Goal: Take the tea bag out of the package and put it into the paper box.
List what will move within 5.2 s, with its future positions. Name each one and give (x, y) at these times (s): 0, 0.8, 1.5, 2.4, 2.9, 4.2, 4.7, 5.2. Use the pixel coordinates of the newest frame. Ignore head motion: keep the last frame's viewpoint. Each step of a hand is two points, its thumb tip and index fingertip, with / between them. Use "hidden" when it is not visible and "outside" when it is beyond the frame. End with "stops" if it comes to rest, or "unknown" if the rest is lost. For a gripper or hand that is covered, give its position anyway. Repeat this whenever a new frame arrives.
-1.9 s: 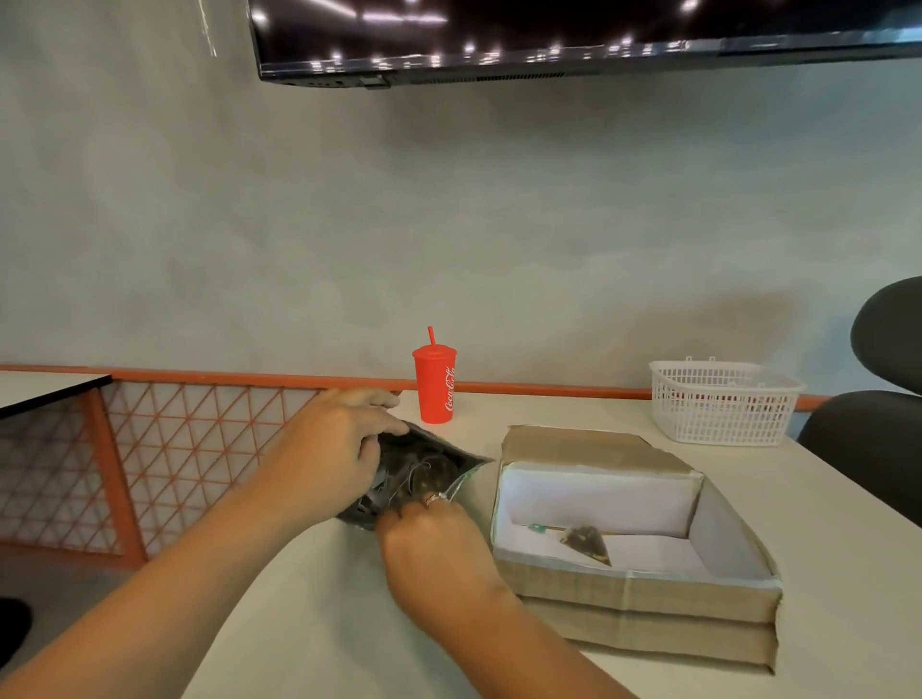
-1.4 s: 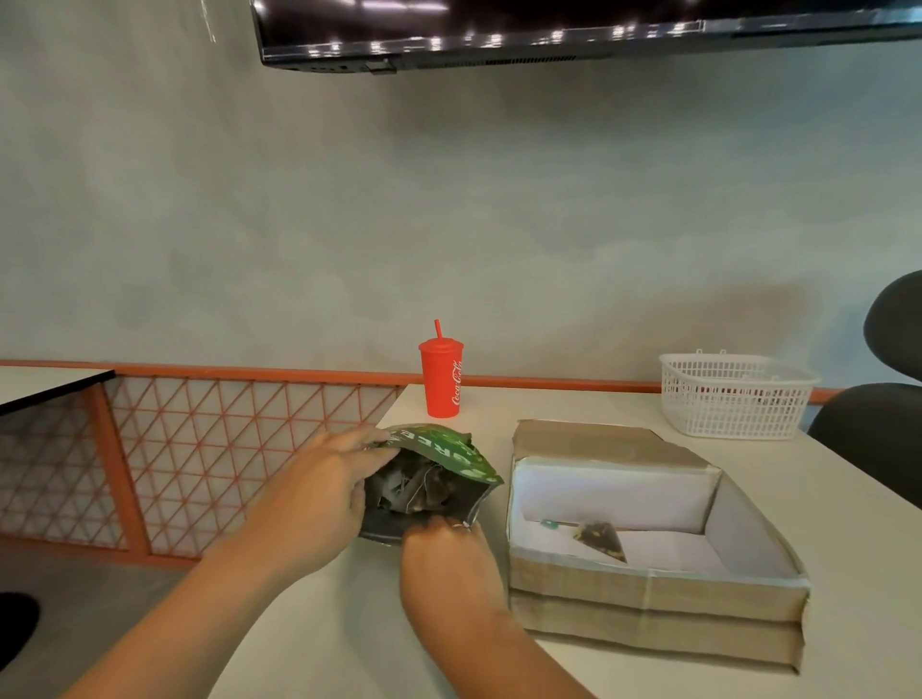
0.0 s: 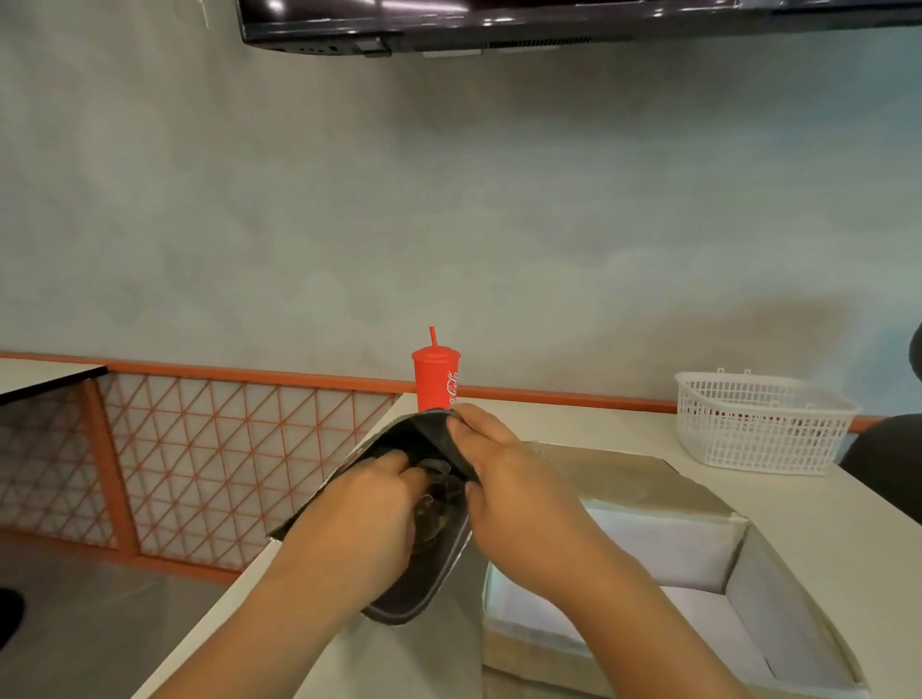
green tea pouch: (425, 512) (453, 483) (419, 511) (420, 544) (420, 544) (424, 520) (421, 489) (431, 523)
pyramid tea bag: hidden hidden (441, 447) (462, 458) (609, 495) (670, 590) stops
left hand: (419, 512)/(437, 481) (439, 476)/(447, 451) (436, 439)/(446, 449) (462, 448)/(475, 423) (403, 603)/(429, 448) (427, 439)/(430, 438) (419, 530)/(427, 485) (446, 453)/(466, 447)
right hand: (463, 475)/(432, 399) (475, 465)/(448, 389) (474, 460)/(455, 401) (464, 472)/(462, 446) (630, 487)/(608, 478) (476, 485)/(442, 431) (490, 478)/(454, 418) (485, 474)/(451, 424)

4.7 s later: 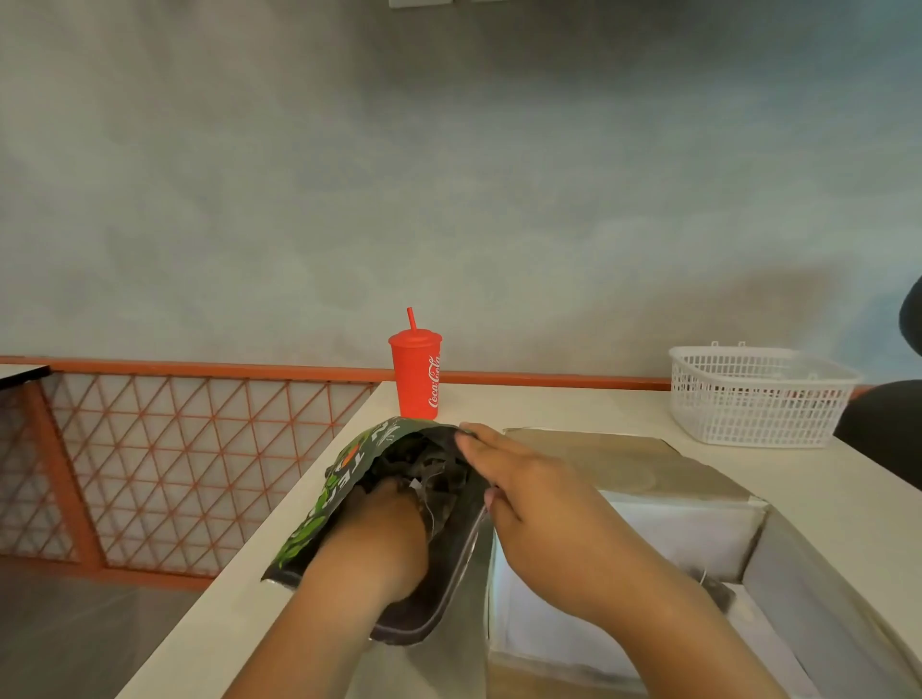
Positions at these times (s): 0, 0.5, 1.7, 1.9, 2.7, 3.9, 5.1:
green tea pouch: (403, 497) (417, 539) (405, 593) (405, 593) (412, 544) (387, 508) (379, 587)
pyramid tea bag: hidden (433, 474) (604, 440) (692, 469) (725, 643) stops
left hand: (404, 535)/(410, 483) (432, 450)/(456, 441) (488, 546)/(502, 474) (408, 603)/(447, 449) (380, 457)/(401, 450) (408, 515)/(398, 500) (460, 476)/(455, 459)
right hand: (486, 475)/(439, 406) (480, 471)/(437, 413) (574, 434)/(561, 420) (668, 476)/(642, 454) (708, 490)/(671, 477) (460, 477)/(423, 408) (475, 455)/(458, 444)

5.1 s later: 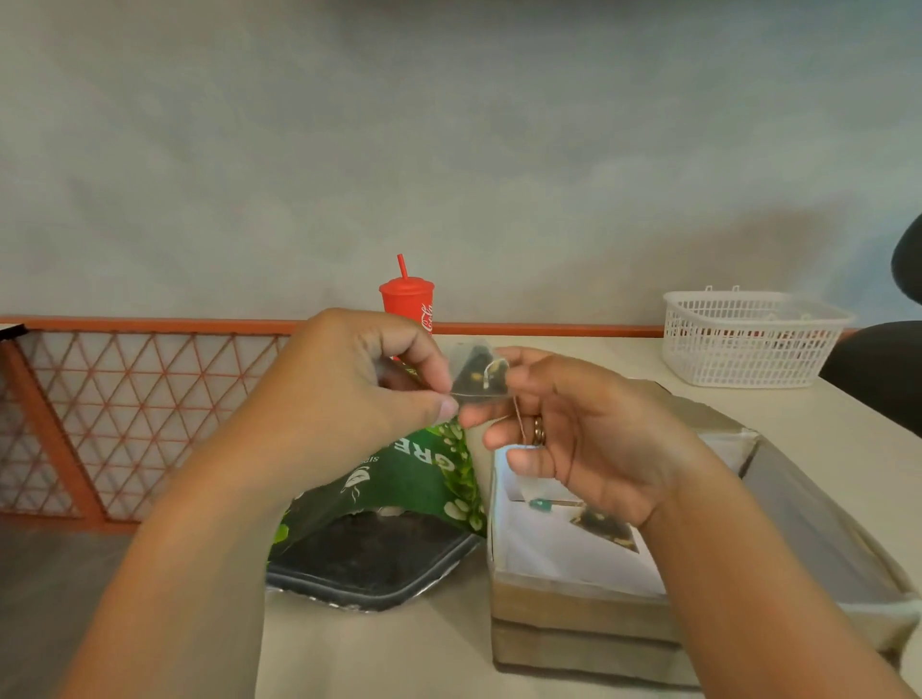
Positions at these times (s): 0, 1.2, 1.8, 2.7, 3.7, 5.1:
green tea pouch: (386, 512) (396, 474) (399, 452) (408, 426) (386, 480) (409, 473)
pyramid tea bag: (478, 375) (767, 594) stops
pyramid tea bag: hidden hidden hidden hidden (415, 389) (709, 476)
left hand: (464, 405)/(459, 387) (358, 426)/(402, 357) (378, 345)/(394, 325) (418, 441)/(429, 444) (410, 370)/(425, 358) (375, 470)/(410, 400)
right hand: (480, 382)/(461, 374) (784, 506)/(749, 502) (445, 440)/(421, 362) (468, 410)/(458, 318) (440, 447)/(406, 377) (692, 500)/(658, 496)

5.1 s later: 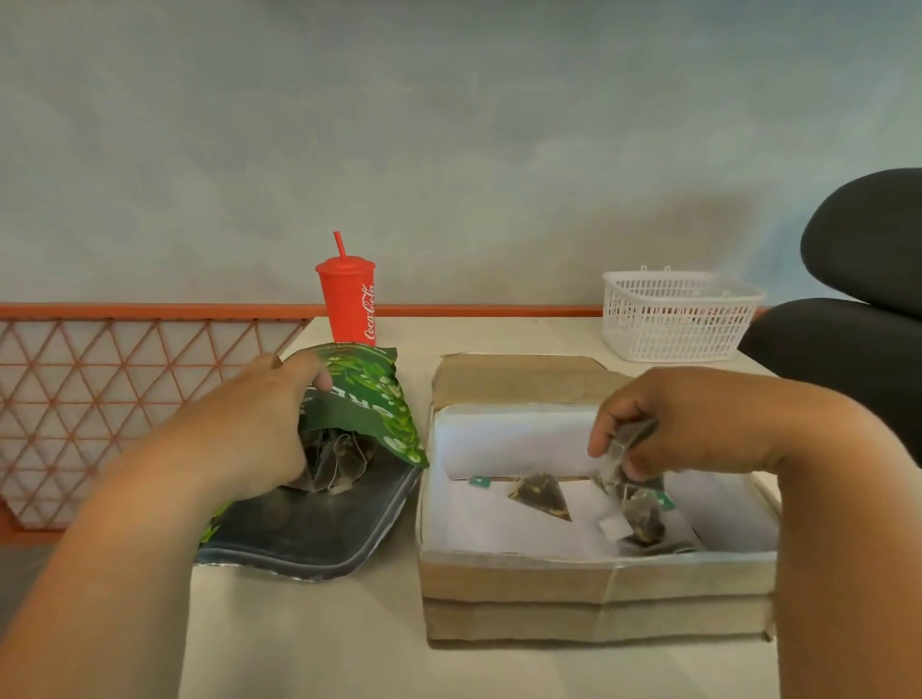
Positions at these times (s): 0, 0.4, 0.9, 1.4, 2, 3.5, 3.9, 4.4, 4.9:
green tea pouch: (339, 458) (339, 449) (342, 433) (335, 430) (327, 436) (303, 478) (309, 475) (309, 475) (329, 462)
pyramid tea bag: (630, 444) (703, 529) hidden hidden hidden hidden hidden hidden hidden
pyramid tea bag: hidden hidden (301, 442) (301, 442) (301, 442) (336, 411) (382, 374) (468, 368) (615, 440)
left hand: (301, 456)/(338, 382) (287, 396)/(320, 364) (297, 348)/(307, 340) (297, 346)/(304, 337) (294, 332)/(302, 331) (358, 364)/(386, 363) (381, 350)/(373, 340) (430, 369)/(428, 354) (306, 445)/(349, 391)
right hand: (614, 468)/(583, 466) (694, 523)/(686, 527) (527, 425)/(522, 430) (402, 504)/(418, 486) (371, 471)/(399, 456) (389, 421)/(339, 379) (393, 437)/(356, 437) (450, 374)/(431, 364) (590, 449)/(569, 446)

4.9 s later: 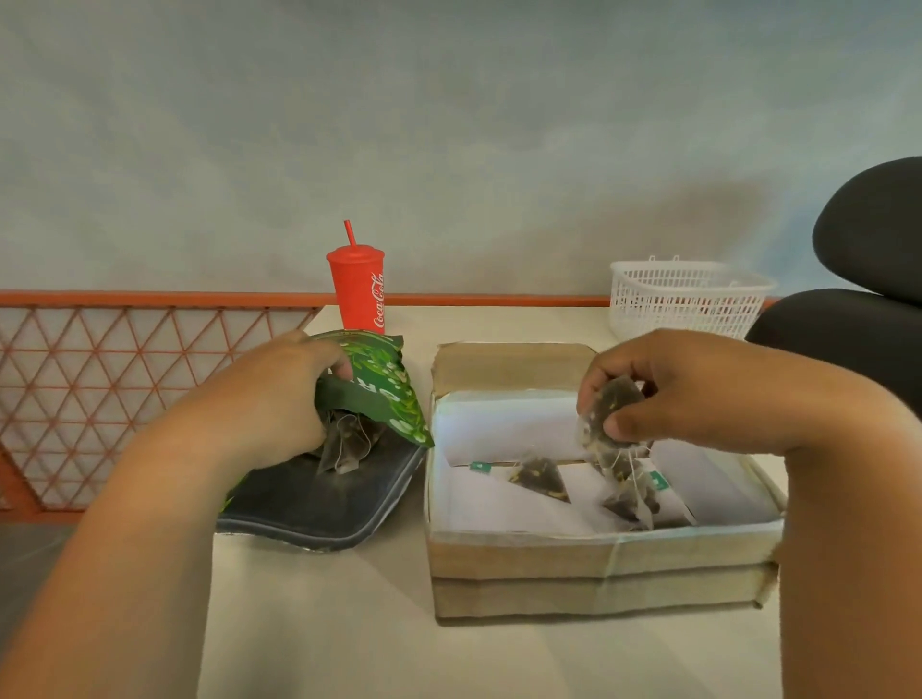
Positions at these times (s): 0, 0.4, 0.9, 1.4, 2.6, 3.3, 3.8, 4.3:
green tea pouch: (343, 440) (343, 436) (338, 429) (333, 437) (352, 425) (312, 462) (338, 457) (338, 457)
pyramid tea bag: (615, 418) (604, 457) (587, 479) stops
pyramid tea bag: hidden hidden hidden hidden hidden (350, 397) (434, 344) (661, 402)
left hand: (320, 425)/(360, 373) (313, 396)/(352, 362) (304, 358)/(339, 344) (343, 348)/(355, 342) (343, 399)/(355, 382) (355, 364)/(356, 381) (433, 346)/(427, 345) (340, 461)/(346, 368)
right hand: (593, 429)/(572, 426) (605, 460)/(586, 460) (534, 390)/(508, 374) (419, 414)/(365, 345) (418, 409)/(361, 336) (409, 421)/(349, 371) (434, 327)/(409, 313) (666, 412)/(628, 405)

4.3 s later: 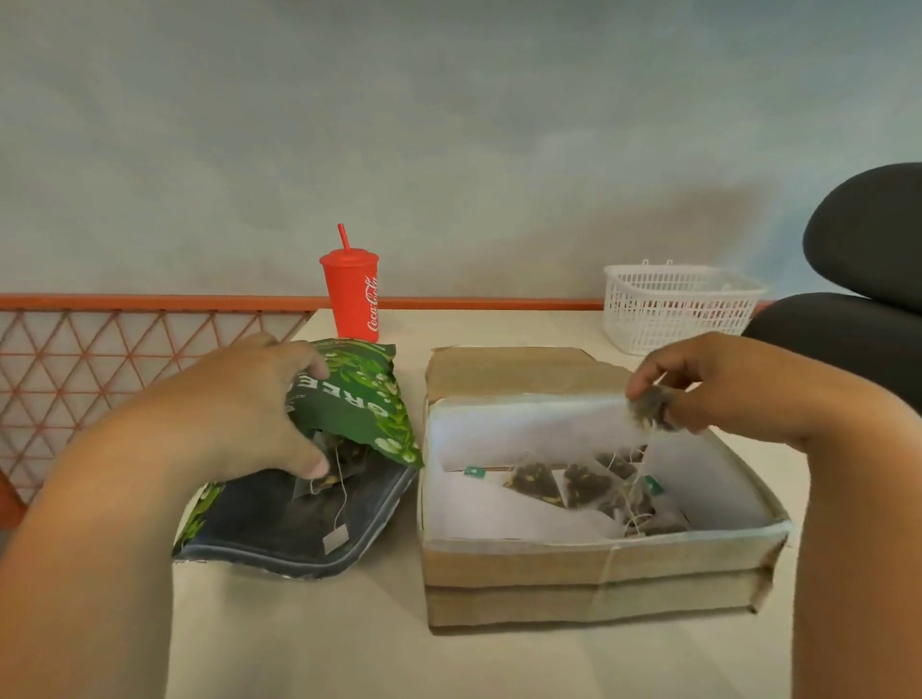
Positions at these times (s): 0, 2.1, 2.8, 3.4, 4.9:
green tea pouch: (331, 454) (360, 462) (310, 479) (310, 479) (307, 443)
pyramid tea bag: (655, 406) (668, 501) stops
pyramid tea bag: (326, 468) (361, 455) (378, 462) (463, 376) (473, 517)
left hand: (332, 468)/(338, 373) (377, 385)/(377, 395) (427, 333)/(443, 316) (450, 317)/(467, 347) (294, 367)/(308, 354)
right hand: (660, 416)/(622, 409) (417, 413)/(367, 366) (372, 450)/(343, 380) (465, 356)/(458, 337) (392, 434)/(348, 389)

